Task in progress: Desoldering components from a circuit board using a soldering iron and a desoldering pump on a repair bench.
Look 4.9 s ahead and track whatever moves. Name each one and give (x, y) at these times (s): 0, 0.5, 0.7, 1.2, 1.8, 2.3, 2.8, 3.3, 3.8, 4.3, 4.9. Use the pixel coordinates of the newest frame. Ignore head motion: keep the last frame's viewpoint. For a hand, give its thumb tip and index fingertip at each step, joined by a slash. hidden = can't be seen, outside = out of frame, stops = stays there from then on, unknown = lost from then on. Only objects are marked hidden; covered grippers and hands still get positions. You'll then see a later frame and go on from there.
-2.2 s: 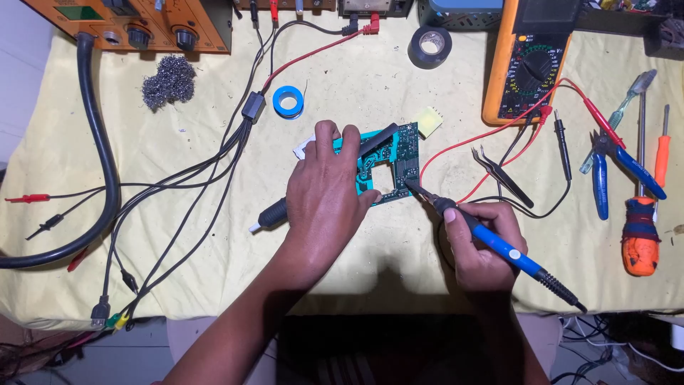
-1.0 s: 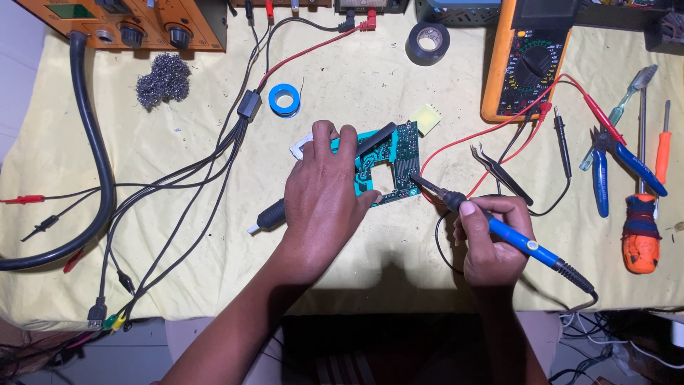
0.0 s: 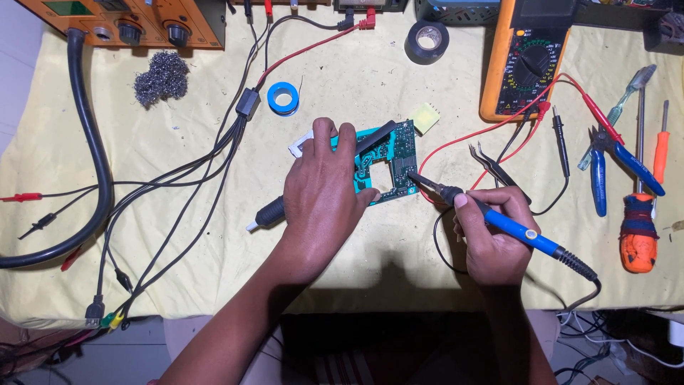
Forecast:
blue-handled soldering iron: (502, 224) (507, 235) (506, 239) (502, 241) (501, 240) (500, 243) stops
right hand: (461, 195)/(470, 202) (475, 208)/(480, 215) (472, 212)/(478, 218) (469, 215)/(475, 222) (466, 213)/(471, 219) (463, 215)/(471, 222) (460, 217)/(471, 222) (461, 217)/(470, 222) (469, 220)/(476, 225) (464, 216)/(471, 220) (464, 214)/(469, 218)

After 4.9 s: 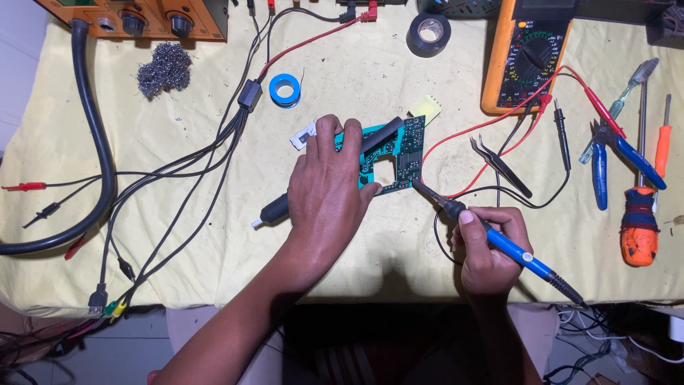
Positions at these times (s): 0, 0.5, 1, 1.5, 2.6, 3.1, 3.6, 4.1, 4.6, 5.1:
blue-handled soldering iron: (496, 238) (500, 235) (501, 232) (508, 228) (484, 237) (482, 236) (482, 237) (490, 228) (498, 212) (512, 179)
green and white circuit board: (377, 158) (378, 159) (376, 157) (376, 143) (377, 142) (377, 142) (377, 141) (377, 142) (379, 138) (381, 137)
black desoldering pump: (328, 172) (329, 171) (327, 168) (326, 137) (326, 136) (327, 136) (327, 137) (327, 140) (329, 130) (332, 123)
left hand: (370, 192)/(353, 131) (370, 190)/(355, 129) (369, 189)/(354, 127) (362, 179)/(359, 108) (369, 176)/(359, 110) (368, 177)/(359, 110) (362, 177)/(365, 105) (361, 177)/(365, 106) (366, 169)/(366, 104) (369, 170)/(369, 103)
right hand: (464, 206)/(470, 210) (468, 205)/(473, 208) (468, 203)/(473, 205) (487, 205)/(488, 205) (453, 215)/(463, 212) (452, 214)/(462, 211) (451, 209)/(461, 211) (460, 201)/(467, 200) (461, 201)/(470, 192) (467, 178)/(473, 174)

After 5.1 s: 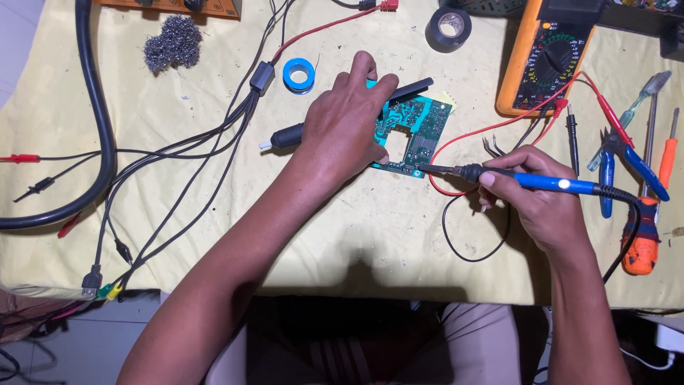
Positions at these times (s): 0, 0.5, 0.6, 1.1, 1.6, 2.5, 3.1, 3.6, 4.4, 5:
blue-handled soldering iron: (529, 181) (519, 204) (518, 204) (517, 204) (517, 210) (520, 226) (507, 227) (514, 226) stops
black desoldering pump: (347, 113) (346, 115) (346, 114) (346, 116) (347, 116) (343, 128) (345, 133) stops
right hand: (483, 178)/(489, 174) (485, 191)/(491, 188) (486, 190)/(491, 189) (483, 190)/(489, 188) (478, 191)/(484, 193) (497, 202)/(505, 202) (481, 198)/(489, 195) (489, 196)/(497, 195) stops

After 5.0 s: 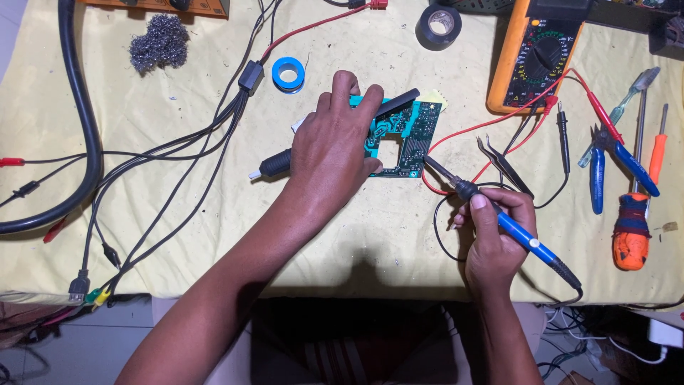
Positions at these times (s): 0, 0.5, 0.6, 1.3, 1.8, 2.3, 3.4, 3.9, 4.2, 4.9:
blue-handled soldering iron: (504, 221) (502, 224) (502, 224) (503, 224) (504, 241) (499, 239) (509, 241) (516, 236) (513, 231) (519, 224)
green and white circuit board: (387, 137) (388, 136) (387, 137) (387, 137) (386, 137) (388, 136) (381, 136) (396, 128) (377, 148) (375, 150)
black desoldering pump: (335, 134) (336, 133) (337, 134) (336, 134) (336, 133) (336, 133) (329, 130) (344, 110) (312, 157) (302, 175)
left hand: (369, 172)/(377, 99) (379, 173)/(377, 98) (377, 173)/(377, 101) (377, 173)/(375, 102) (376, 173)/(373, 103) (375, 172)/(374, 102) (373, 165)/(362, 102) (382, 110)/(378, 116) (311, 165)/(342, 157) (334, 173)/(349, 161)
right hand: (477, 192)/(484, 191) (472, 195)/(481, 198) (471, 196)/(482, 197) (473, 194)/(484, 196) (475, 210)/(480, 211) (469, 209)/(475, 210) (490, 218)/(508, 209) (493, 215)/(518, 208) (481, 203)/(513, 200) (492, 205)/(517, 196)

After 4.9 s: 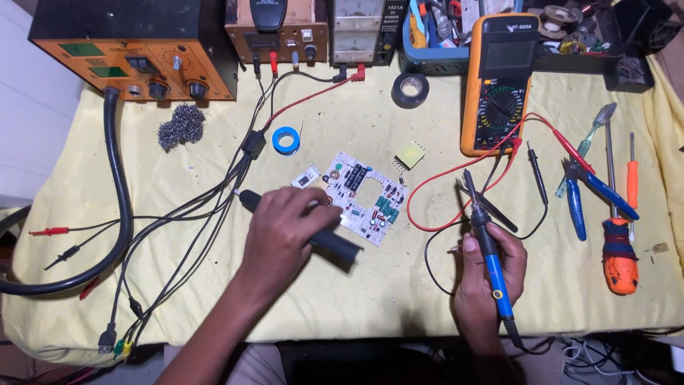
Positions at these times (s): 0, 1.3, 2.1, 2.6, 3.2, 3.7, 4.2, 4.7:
blue-handled soldering iron: (489, 257) (669, 237) outside outside outside stops
black desoldering pump: (298, 226) (307, 238) (309, 236) (308, 236) (310, 237) (309, 239) stops
left hand: (326, 221)/(338, 210) (331, 233)/(329, 203) (334, 231)/(330, 204) (335, 230)/(331, 204) (334, 231)/(333, 204) (330, 233)/(331, 209) (333, 230)/(332, 206) (342, 239)/(336, 228)
right hand: (470, 240)/(491, 230) (644, 214)/(666, 211) outside outside/(683, 35) (656, 58)/(639, 57) (480, 238)/(503, 211) (482, 235)/(498, 213) (501, 242)/(502, 217)

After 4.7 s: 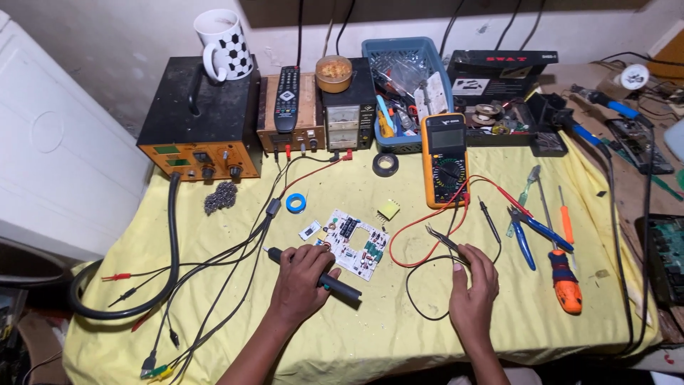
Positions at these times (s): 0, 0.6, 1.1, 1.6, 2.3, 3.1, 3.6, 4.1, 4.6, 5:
black desoldering pump: (312, 274) (314, 274) (316, 272) (317, 271) (321, 276) (322, 275) (327, 276) stops
black curved tweezers: (449, 243) (449, 231) (422, 239) (413, 228) (411, 223) (404, 221) (407, 228) (419, 217) (403, 223) (400, 220)
left hand: (338, 270)/(333, 262) (337, 271)/(339, 261) (338, 269)/(340, 259) (338, 269)/(340, 258) (331, 287)/(349, 264) (332, 287)/(350, 265) (349, 273)/(351, 262) (341, 286)/(356, 266) (350, 281)/(358, 262) (348, 280)/(358, 263)
right hand: (459, 267)/(458, 248) (445, 235)/(444, 226) (438, 242)/(408, 233) (413, 228)/(395, 229) (410, 220)/(395, 225) (398, 220)/(390, 223) (429, 222)/(399, 224) (435, 216)/(418, 216) (399, 224)/(388, 223) (394, 218)/(392, 220)

